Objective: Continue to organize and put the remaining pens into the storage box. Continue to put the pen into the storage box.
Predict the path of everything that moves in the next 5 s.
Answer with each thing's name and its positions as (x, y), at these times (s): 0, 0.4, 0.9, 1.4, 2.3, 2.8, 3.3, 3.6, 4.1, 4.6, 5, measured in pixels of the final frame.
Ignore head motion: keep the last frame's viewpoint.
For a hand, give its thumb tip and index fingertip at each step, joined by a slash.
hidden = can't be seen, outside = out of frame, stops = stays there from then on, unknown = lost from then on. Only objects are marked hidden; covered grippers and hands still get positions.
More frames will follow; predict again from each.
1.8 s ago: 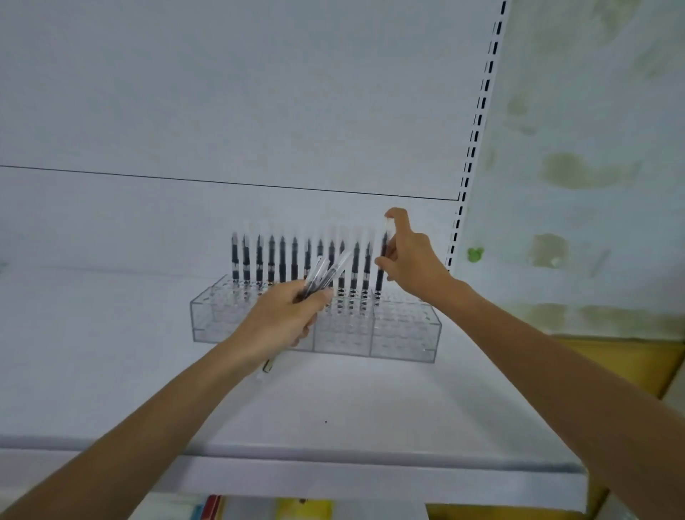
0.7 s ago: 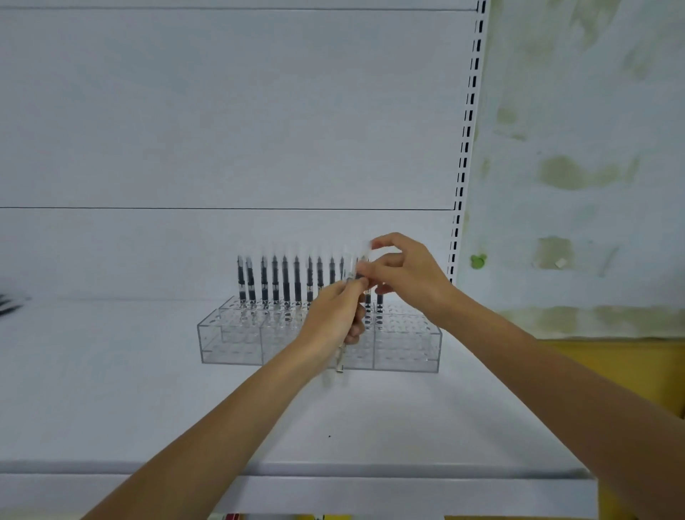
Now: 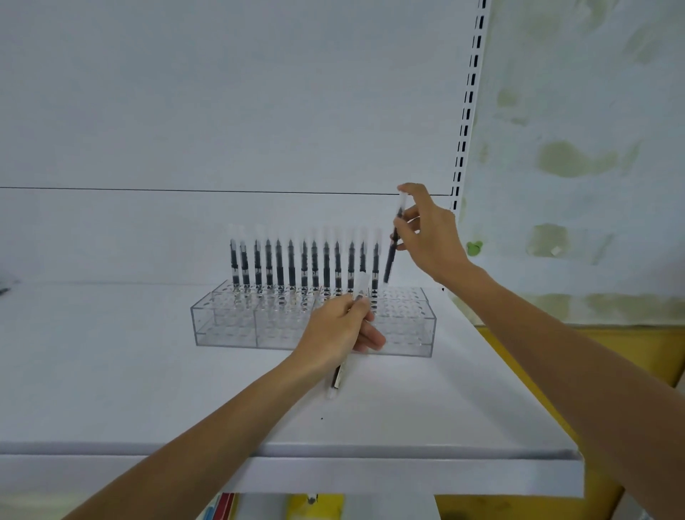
black pen with clear cap: (394, 242) (387, 261) stops
black pen with clear cap: (349, 335) (356, 331) (354, 325) (350, 315) (402, 244) (401, 266) (376, 264) stops
left hand: (364, 297)/(373, 319) (370, 291)/(379, 315) (371, 285)/(378, 307) (378, 273)/(383, 298) (390, 362)/(399, 352) (386, 363)/(398, 351) (208, 319)/(221, 319) outside outside outside outside
right hand: (400, 217)/(396, 187) (392, 241)/(384, 215) (394, 249)/(395, 211) (368, 272)/(361, 277) (409, 205)/(404, 196) (409, 239)/(402, 223) (295, 226)/(295, 209) outside outside outside outside

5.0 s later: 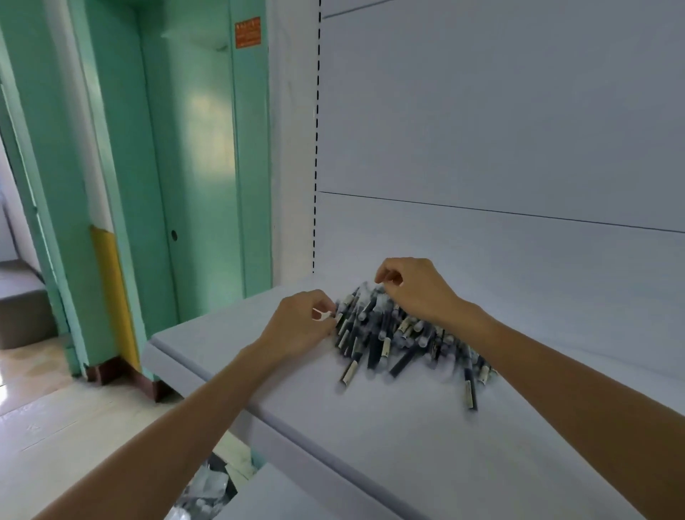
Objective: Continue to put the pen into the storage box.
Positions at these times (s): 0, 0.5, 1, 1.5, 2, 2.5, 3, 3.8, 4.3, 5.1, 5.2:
black pen with clear cap: hidden hidden hidden (327, 260) (581, 319) hidden hidden hidden hidden hidden hidden
small bunch of black pens: hidden (323, 306) (304, 301) (279, 267) (451, 305) hidden hidden hidden hidden hidden hidden
left hand: (334, 316)/(337, 310) (332, 314)/(328, 302) (295, 305)/(296, 293) (265, 285)/(270, 279) (483, 312)/(434, 317) unknown
right hand: (391, 280)/(376, 282) (358, 279)/(351, 281) (321, 298)/(337, 297) (325, 257)/(329, 259) (581, 311)/(618, 231) unknown

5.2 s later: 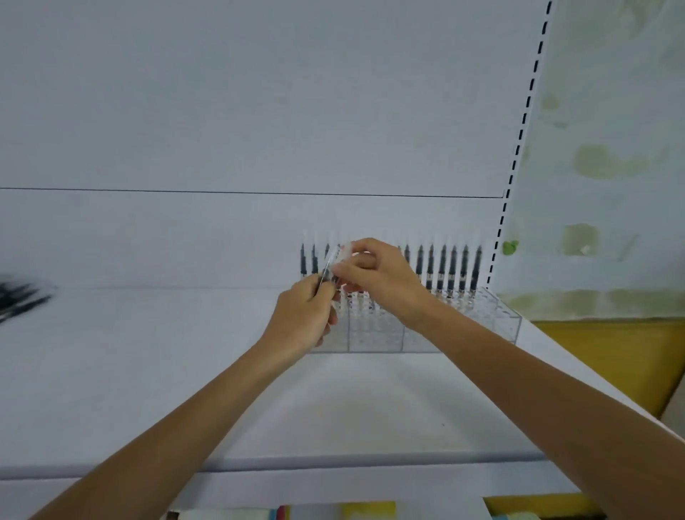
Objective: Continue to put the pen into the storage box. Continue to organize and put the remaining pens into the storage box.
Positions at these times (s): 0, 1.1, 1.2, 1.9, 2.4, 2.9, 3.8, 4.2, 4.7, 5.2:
small bunch of black pens: (325, 274) (242, 316) (243, 311) (333, 238) (312, 263) hidden hidden hidden hidden hidden
black pen with clear cap: (338, 266) (300, 273) (301, 272) (301, 272) (301, 272) hidden hidden hidden hidden hidden
left hand: (329, 275)/(339, 297) (240, 320)/(252, 333) (243, 315)/(254, 328) (283, 359)/(284, 339) (283, 366)/(287, 355) (188, 350)/(194, 341) outside outside outside outside
right hand: (334, 266)/(340, 258) (303, 256)/(300, 222) (303, 252)/(306, 216) (343, 211)/(349, 178) (317, 249)/(305, 218) (247, 240)/(233, 198) outside outside outside outside

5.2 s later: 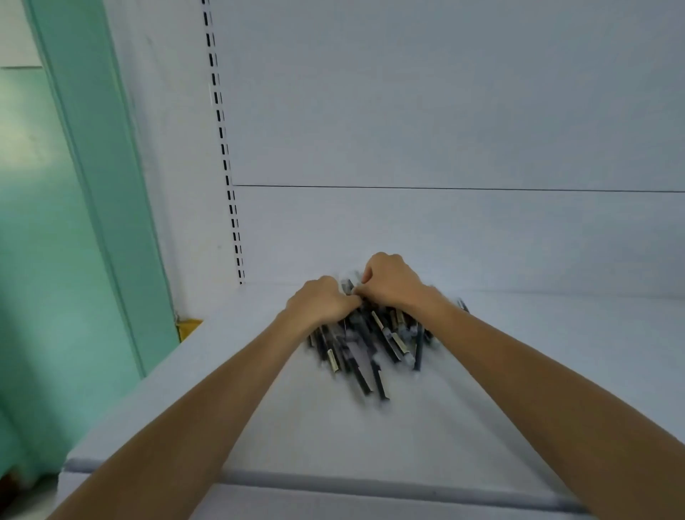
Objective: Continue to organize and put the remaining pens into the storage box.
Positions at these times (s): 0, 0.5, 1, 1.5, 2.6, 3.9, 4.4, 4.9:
black pen with clear cap: hidden (428, 268) outside outside outside outside stops
small bunch of black pens: (345, 303) (353, 272) (677, 319) outside outside outside outside outside
left hand: (361, 295)/(338, 308) (363, 248)/(361, 268) outside outside outside outside outside outside
right hand: (360, 289)/(375, 292) (424, 233)/(422, 229) outside outside outside outside outside outside

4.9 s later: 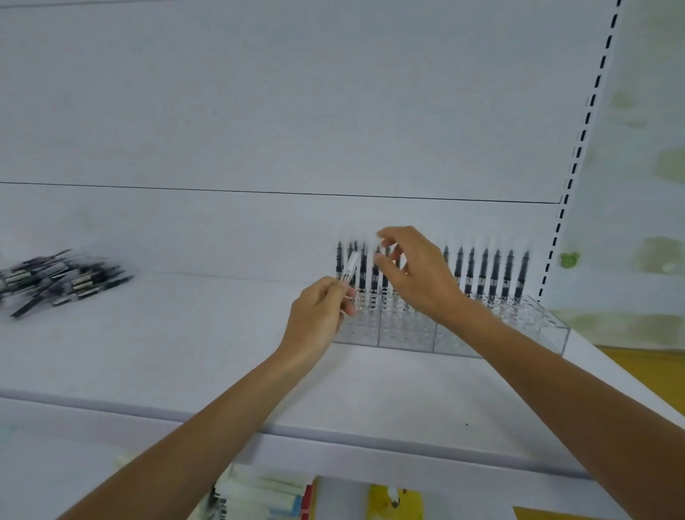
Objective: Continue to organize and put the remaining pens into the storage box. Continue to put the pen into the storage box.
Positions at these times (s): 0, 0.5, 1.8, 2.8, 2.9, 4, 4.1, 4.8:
small bunch of black pens: (342, 284) (374, 266) hidden hidden hidden hidden hidden hidden
left hand: (341, 281)/(357, 295) (371, 310)/(369, 273) (325, 334)/(332, 327) outside outside outside outside outside
right hand: (375, 253)/(371, 236) (377, 239)/(381, 240) (353, 234)/(350, 215) outside outside outside outside outside

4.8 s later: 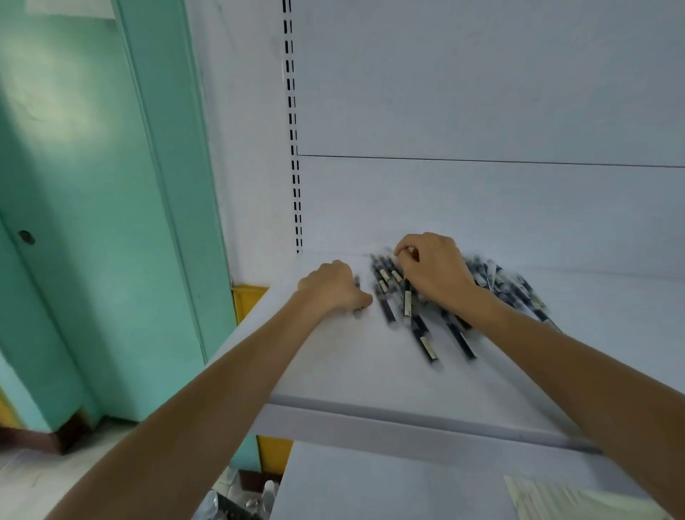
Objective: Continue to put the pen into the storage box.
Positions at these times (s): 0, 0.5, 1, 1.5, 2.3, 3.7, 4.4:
black pen with clear cap: (408, 289) (487, 240) outside outside outside outside outside
small bunch of black pens: (355, 289) (379, 261) outside outside outside outside outside
left hand: (366, 297)/(343, 294) (385, 265)/(364, 281) outside outside outside outside outside
right hand: (408, 247)/(396, 256) (486, 219)/(500, 175) outside outside outside outside outside

